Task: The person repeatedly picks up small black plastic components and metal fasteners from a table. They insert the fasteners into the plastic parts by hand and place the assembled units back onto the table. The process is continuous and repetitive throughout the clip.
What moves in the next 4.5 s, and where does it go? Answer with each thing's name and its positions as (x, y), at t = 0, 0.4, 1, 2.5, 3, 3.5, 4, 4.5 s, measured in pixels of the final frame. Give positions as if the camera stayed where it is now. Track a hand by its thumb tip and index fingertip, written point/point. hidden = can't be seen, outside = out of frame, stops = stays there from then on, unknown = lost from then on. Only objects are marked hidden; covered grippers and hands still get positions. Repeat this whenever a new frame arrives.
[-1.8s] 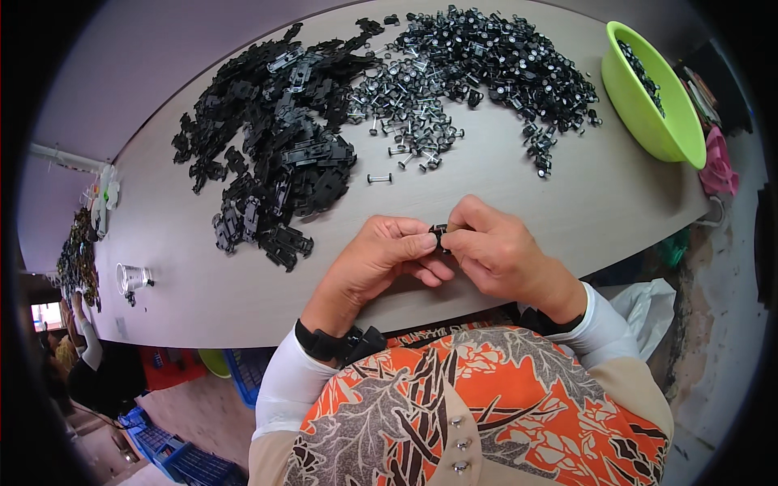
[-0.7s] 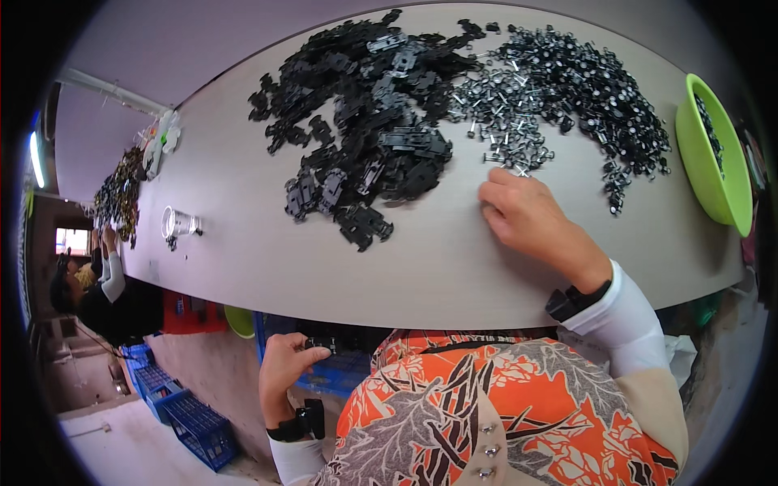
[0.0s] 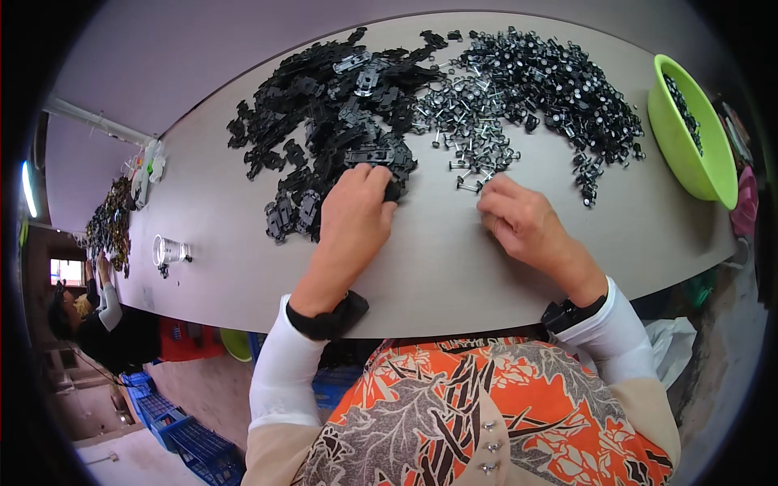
black plastic toy car chassis: (391, 191) (415, 238) (464, 251) (493, 274) (491, 263) (488, 256) (490, 252) (488, 246)
black plastic toy car chassis: hidden (442, 220) (448, 203) stops
metal axle with two wheels: (469, 186) hidden hidden (504, 274) (506, 260) (504, 253) (507, 252) hidden
small black gearbox with wheels: hidden hidden hidden hidden (580, 161) (572, 192) (545, 220) (512, 241)
left hand: (388, 205)/(386, 181) (413, 240)/(419, 215) (462, 258)/(465, 252) (484, 261)/(484, 276) (491, 247)/(496, 257) (489, 241)/(492, 249) (481, 229)/(493, 240) (473, 224)/(496, 235)
right hand: (490, 217)/(490, 215) (489, 225)/(484, 222) (507, 245)/(504, 240) (496, 284)/(497, 253) (577, 185)/(573, 173) (565, 196)/(567, 189) (549, 225)/(549, 219) (521, 250)/(522, 245)

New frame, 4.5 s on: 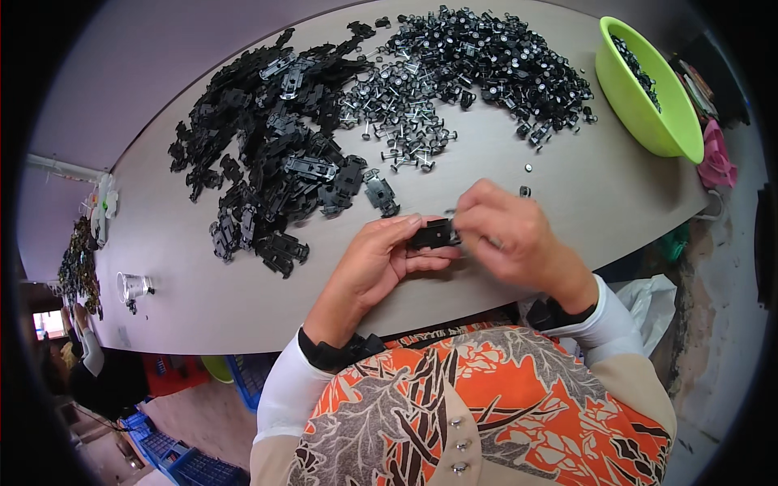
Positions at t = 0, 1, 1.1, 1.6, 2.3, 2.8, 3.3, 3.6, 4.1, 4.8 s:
black plastic toy car chassis: (433, 234) (402, 256) (381, 271) (285, 374) hidden hidden hidden hidden hidden hidden
black plastic toy car chassis: (381, 193) (381, 193) (381, 193) (381, 193) (378, 188) (363, 220) (392, 241) (388, 228) (416, 261) (440, 270)
metal axle with two wheels: hidden hidden hidden hidden hidden (464, 200) (470, 193) (469, 206) (463, 229) (455, 263)
left hand: (412, 214)/(440, 221) (420, 258)/(402, 265) (410, 277)/(388, 277) (297, 381)/(285, 382) (384, 198)/(359, 199) (346, 232)/(349, 215) (387, 230)/(377, 226) (391, 229)/(382, 194) (402, 249)/(406, 248) (426, 233)/(442, 243)
right hand: (466, 234)/(466, 229) (423, 277)/(400, 257) (415, 291)/(385, 275) (439, 168)/(426, 162) (448, 198)/(438, 172) (474, 197)/(453, 178) (469, 195)/(463, 189) (478, 220)/(467, 200) (434, 289)/(436, 279) (462, 273)/(451, 251)

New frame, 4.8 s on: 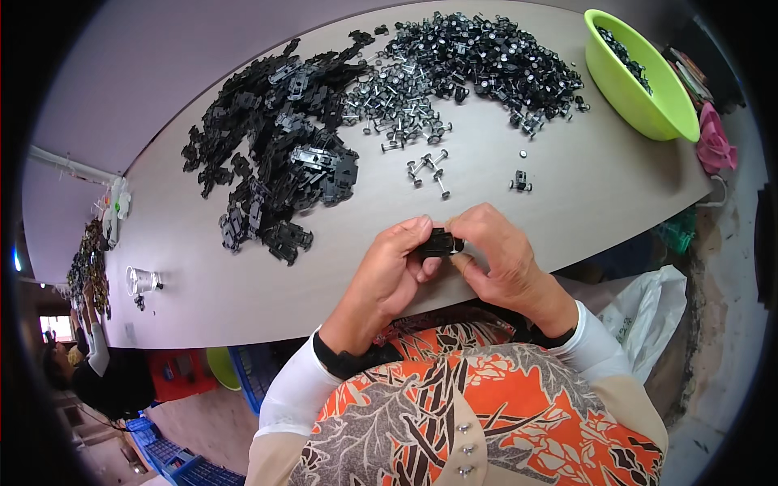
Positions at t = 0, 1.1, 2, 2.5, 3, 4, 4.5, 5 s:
black plastic toy car chassis: (438, 244) (430, 228) (415, 245) (406, 261) hidden hidden hidden hidden
black plastic toy car chassis: hidden hidden hidden hidden hidden (343, 168) (337, 179) (376, 238)
metal axle with two wheels: (455, 243) (451, 225) hidden hidden hidden hidden hidden hidden
metal axle with two wheels: (441, 185) (441, 185) (441, 185) (441, 185) (441, 185) (447, 178) (462, 204) (457, 208)
metal axle with two wheels: hidden hidden hidden hidden hidden hidden (470, 169) (458, 182)
small black gearbox with wheels: (520, 181) (515, 187) (430, 242) hidden hidden hidden hidden hidden
left hand: (426, 214)/(442, 225) (405, 209)/(434, 216) (405, 227)/(424, 242) (398, 244)/(412, 263) (401, 271)/(385, 277) (346, 187)/(326, 185) (340, 194)/(336, 164) (355, 254)/(380, 239)
right hand: (462, 254)/(449, 227) (524, 190)/(518, 183) (445, 250)/(436, 244) (423, 275)/(429, 270) (411, 281)/(381, 266) (459, 182)/(441, 170) (476, 179)/(472, 168) (467, 202)/(477, 190)

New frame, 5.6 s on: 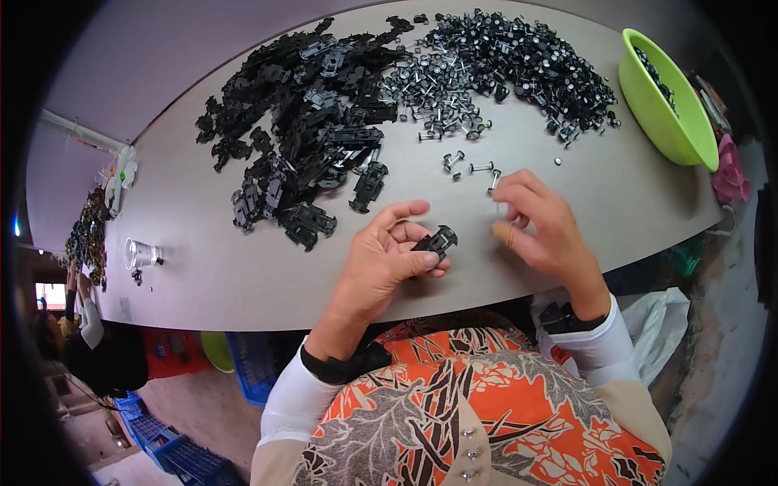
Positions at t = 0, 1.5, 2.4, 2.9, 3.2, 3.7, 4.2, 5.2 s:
black plastic toy car chassis: (434, 244) (472, 235) (475, 235) (467, 249) (473, 255) (422, 285) (296, 363) hidden
black plastic toy car chassis: (368, 186) (368, 186) (368, 186) (368, 186) (368, 186) (368, 186) (368, 186) (463, 216)
metal axle with two wheels: (498, 215) (484, 231) (490, 230) hidden hidden hidden hidden hidden
metal axle with two wheels: (494, 182) (494, 182) (494, 182) (494, 182) (494, 182) (494, 182) (498, 179) (477, 216)
small black gearbox with wheels: hidden (569, 132) (534, 210) (477, 249) (478, 255) hidden hidden hidden
small black gearbox with wheels: hidden (557, 124) (551, 142) stops
left hand: (433, 251)/(427, 217) (469, 226)/(475, 228) (465, 220)/(477, 222) (458, 227)/(475, 240) (464, 238)/(470, 257) (432, 291)/(410, 288) (301, 368)/(284, 368) (470, 226)/(463, 219)
right hand: (501, 228)/(498, 203) (577, 143)/(573, 129) (548, 215)/(541, 204) (490, 256)/(485, 251) (494, 263)/(492, 262) (459, 293)/(440, 280) (496, 195)/(496, 172) (483, 228)/(478, 197)

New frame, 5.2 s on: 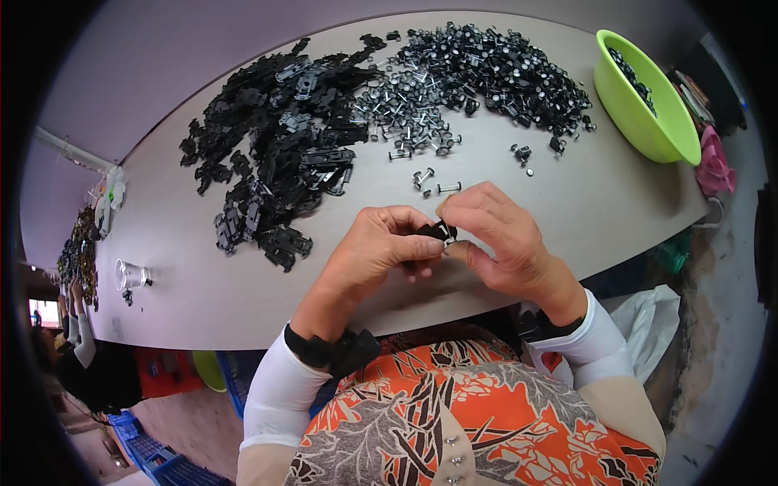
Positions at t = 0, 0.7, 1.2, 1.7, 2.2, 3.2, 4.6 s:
black plastic toy car chassis: (432, 234) (445, 252) (447, 237) (439, 256) (428, 268) hidden hidden
black plastic toy car chassis: hidden hidden hidden hidden hidden (300, 245) (443, 252)
metal axle with two wheels: (446, 233) (456, 250) (459, 233) hidden hidden hidden hidden
metal axle with two wheels: (449, 188) (449, 188) (449, 188) (449, 188) (449, 188) hidden (462, 253)
small black gearbox with wheels: (521, 154) (521, 154) (507, 178) (447, 257) hidden hidden hidden
left hand: (440, 243)/(434, 236) (447, 254)/(446, 257) (441, 240)/(452, 232) (435, 261)/(443, 259) (439, 274)/(430, 275) (290, 248)/(289, 231) (440, 217)/(452, 235)
right hand: (453, 244)/(444, 215) (466, 259)/(464, 228) (521, 182)/(516, 180) (462, 268)/(458, 259) (445, 279)/(427, 266) (468, 201)/(472, 198) (463, 268)/(470, 251)

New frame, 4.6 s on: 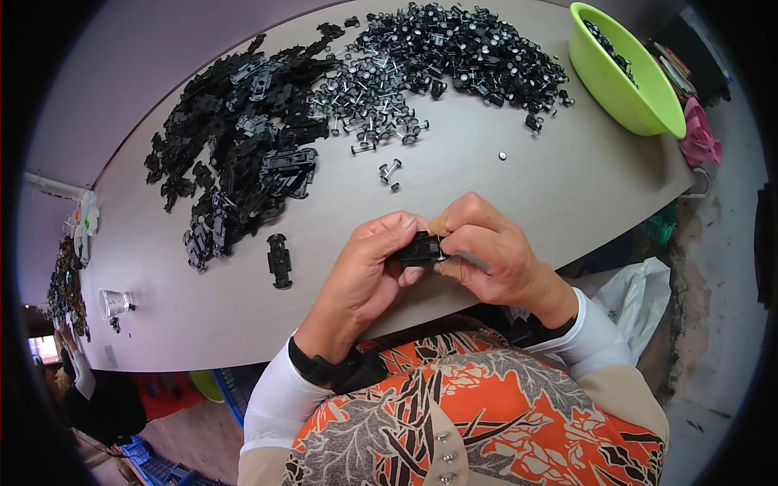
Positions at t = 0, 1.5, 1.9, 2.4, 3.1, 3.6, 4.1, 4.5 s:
black plastic toy car chassis: (417, 250) (409, 258) (406, 271) (404, 284) (389, 287) (266, 388) hidden hidden
black plastic toy car chassis: (280, 261) (280, 261) (280, 261) (280, 261) (280, 261) (280, 261) (278, 251) (366, 238)
metal axle with two wheels: hidden hidden hidden (390, 180) (390, 180) (390, 180) (413, 175) (442, 205)
small black gearbox with wheels: (534, 123) (414, 260) (409, 275) (408, 285) hidden hidden hidden hidden
left hand: (411, 212)/(425, 230) (396, 247)/(413, 253) (395, 258)/(406, 274) (389, 267)/(402, 285) (411, 292)/(399, 294) (269, 390)/(260, 392) (285, 255)/(266, 252) (384, 259)/(369, 215)
right hand: (441, 264)/(445, 248) (433, 260)/(433, 262) (427, 281)/(427, 282) (433, 281)/(424, 274) (419, 298)/(389, 289) (434, 185)/(418, 170) (422, 195)/(402, 167) (451, 217)/(441, 202)

